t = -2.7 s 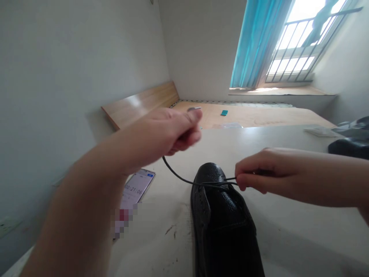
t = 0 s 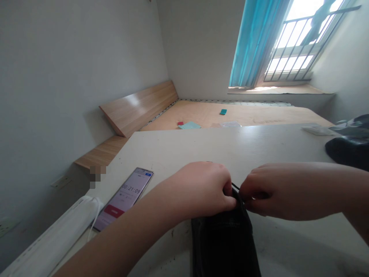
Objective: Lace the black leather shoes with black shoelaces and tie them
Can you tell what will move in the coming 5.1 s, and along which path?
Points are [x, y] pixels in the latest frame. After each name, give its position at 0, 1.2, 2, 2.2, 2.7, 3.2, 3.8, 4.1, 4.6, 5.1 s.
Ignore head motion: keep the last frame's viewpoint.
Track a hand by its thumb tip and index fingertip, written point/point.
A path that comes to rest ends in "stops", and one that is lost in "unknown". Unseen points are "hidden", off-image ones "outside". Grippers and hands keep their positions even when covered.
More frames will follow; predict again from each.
black shoelace: [236, 188] [234, 186] [246, 193] [242, 193] [258, 206] [256, 207] [239, 185] [236, 188] [222, 185] [209, 187]
left hand: [232, 203]/[226, 209] [233, 201]/[222, 209] [230, 204]/[223, 208] [233, 203]/[225, 207] [239, 198]/[224, 205] [228, 200]/[222, 206] [233, 173]/[231, 184] [228, 170]/[223, 183] [209, 172]/[215, 172] [198, 201]/[187, 217]
right hand: [251, 202]/[267, 217] [244, 197]/[256, 210] [240, 205]/[250, 209] [240, 206]/[247, 210] [243, 204]/[251, 206] [238, 203]/[248, 208] [235, 183]/[229, 185] [229, 173]/[240, 183] [224, 188]/[220, 198] [215, 196]/[216, 204]

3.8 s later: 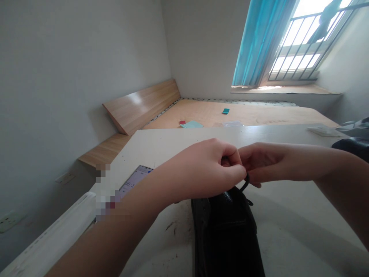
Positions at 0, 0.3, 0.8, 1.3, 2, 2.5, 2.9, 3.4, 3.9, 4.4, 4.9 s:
black shoelace: [246, 184] [242, 187] [227, 184] [214, 185] [212, 185] [212, 184] [213, 185] [213, 188] [213, 187] [210, 185] [214, 190]
left hand: [240, 172]/[237, 183] [235, 169]/[229, 181] [214, 171]/[220, 170] [203, 200]/[192, 215] [195, 201]/[193, 215] [201, 200]/[189, 212] [199, 203]/[191, 217] [201, 203]/[190, 212] [201, 201]/[193, 217] [200, 197]/[187, 206] [201, 194]/[190, 204]
right hand: [241, 182]/[235, 184] [235, 171]/[246, 182] [229, 187]/[225, 197] [220, 195]/[220, 203] [212, 200]/[228, 207] [218, 206]/[218, 209] [220, 206]/[223, 212] [225, 202]/[233, 207] [225, 204]/[234, 208] [217, 197]/[227, 201] [206, 190]/[221, 195]

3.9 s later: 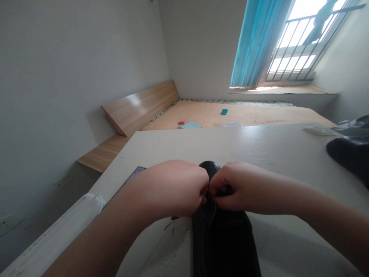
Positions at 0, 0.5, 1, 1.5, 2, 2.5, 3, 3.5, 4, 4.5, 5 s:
black shoelace: [209, 187] [206, 185] [209, 190] [215, 181] [214, 180] [214, 178] [215, 178] [213, 179] stops
left hand: [196, 201]/[189, 217] [195, 197]/[183, 206] [197, 193]/[186, 204] [202, 178]/[191, 189] [211, 166]/[198, 173] [214, 162]/[205, 170] [216, 160]/[208, 168] [212, 159]/[206, 167] [210, 156]/[206, 165] [215, 156]/[206, 166] [211, 150]/[205, 164]
right hand: [220, 204]/[228, 207] [212, 197]/[222, 200] [201, 190]/[216, 194] [201, 170]/[219, 180] [204, 154]/[215, 166] [208, 152]/[210, 152] [205, 147]/[211, 150] [203, 152]/[210, 165] [208, 153]/[217, 163] [206, 156]/[216, 165] [205, 151]/[215, 167]

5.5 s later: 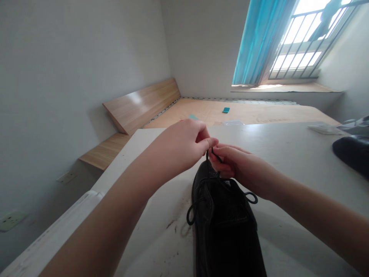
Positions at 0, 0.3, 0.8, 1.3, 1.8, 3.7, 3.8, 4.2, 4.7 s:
black shoelace: [215, 172] [215, 172] [216, 158] [226, 157] [239, 158] [238, 187] [244, 193] [247, 185] [248, 188]
black leather shoe: [226, 222] [226, 222] [226, 222] [226, 222] [226, 222] [230, 229] [230, 234] [228, 246] [226, 245]
left hand: [215, 142]/[204, 151] [216, 141]/[206, 151] [229, 118]/[216, 133] [213, 91]/[215, 100] [233, 176]/[219, 199] [228, 197]/[220, 210] [232, 203]/[227, 211] [262, 232]/[230, 219] [247, 218]/[230, 221]
right hand: [208, 148]/[215, 162] [206, 151]/[214, 163] [209, 148]/[211, 173] [217, 156]/[237, 191] [242, 123]/[255, 142] [244, 191]/[244, 200] [250, 196]/[249, 208] [259, 208]/[272, 222] [262, 215]/[268, 224]

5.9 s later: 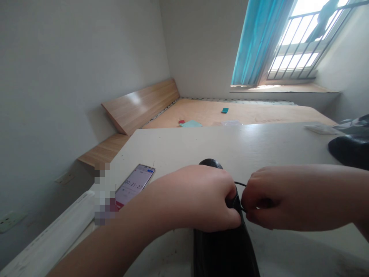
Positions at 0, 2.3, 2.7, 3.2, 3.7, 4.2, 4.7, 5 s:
black shoelace: [241, 186] [243, 187] [231, 187] [233, 198] [212, 186] [214, 186] stops
black leather shoe: [224, 236] [225, 225] [225, 225] [225, 225] [225, 225] [225, 225] [228, 222] [229, 221]
left hand: [230, 217]/[216, 218] [239, 161]/[237, 178] [245, 159]/[234, 183] [229, 164]/[220, 185] [210, 166]/[200, 181] [203, 201]/[188, 214] [204, 204]/[194, 218] [199, 202]/[191, 220]

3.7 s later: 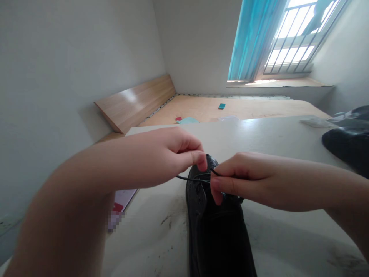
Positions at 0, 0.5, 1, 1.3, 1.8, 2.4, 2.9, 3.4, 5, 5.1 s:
black shoelace: [204, 180] [207, 180] [209, 182] [209, 182] [207, 181] [210, 186] [208, 190] [208, 191] [212, 174] [212, 174]
left hand: [202, 160]/[192, 176] [195, 196]/[181, 210] [197, 199]/[186, 214] [192, 197]/[183, 215] [199, 194]/[183, 205] [194, 198]/[188, 216] [198, 205]/[184, 217] [200, 207]/[191, 216] [214, 137]/[204, 145] [214, 137]/[207, 143]
right hand: [208, 193]/[219, 211] [210, 198]/[238, 208] [212, 203]/[240, 206] [210, 198]/[238, 209] [211, 199]/[239, 207] [211, 200]/[236, 208] [215, 201]/[218, 211] [215, 203]/[215, 212] [214, 140]/[219, 158] [212, 137]/[216, 156]

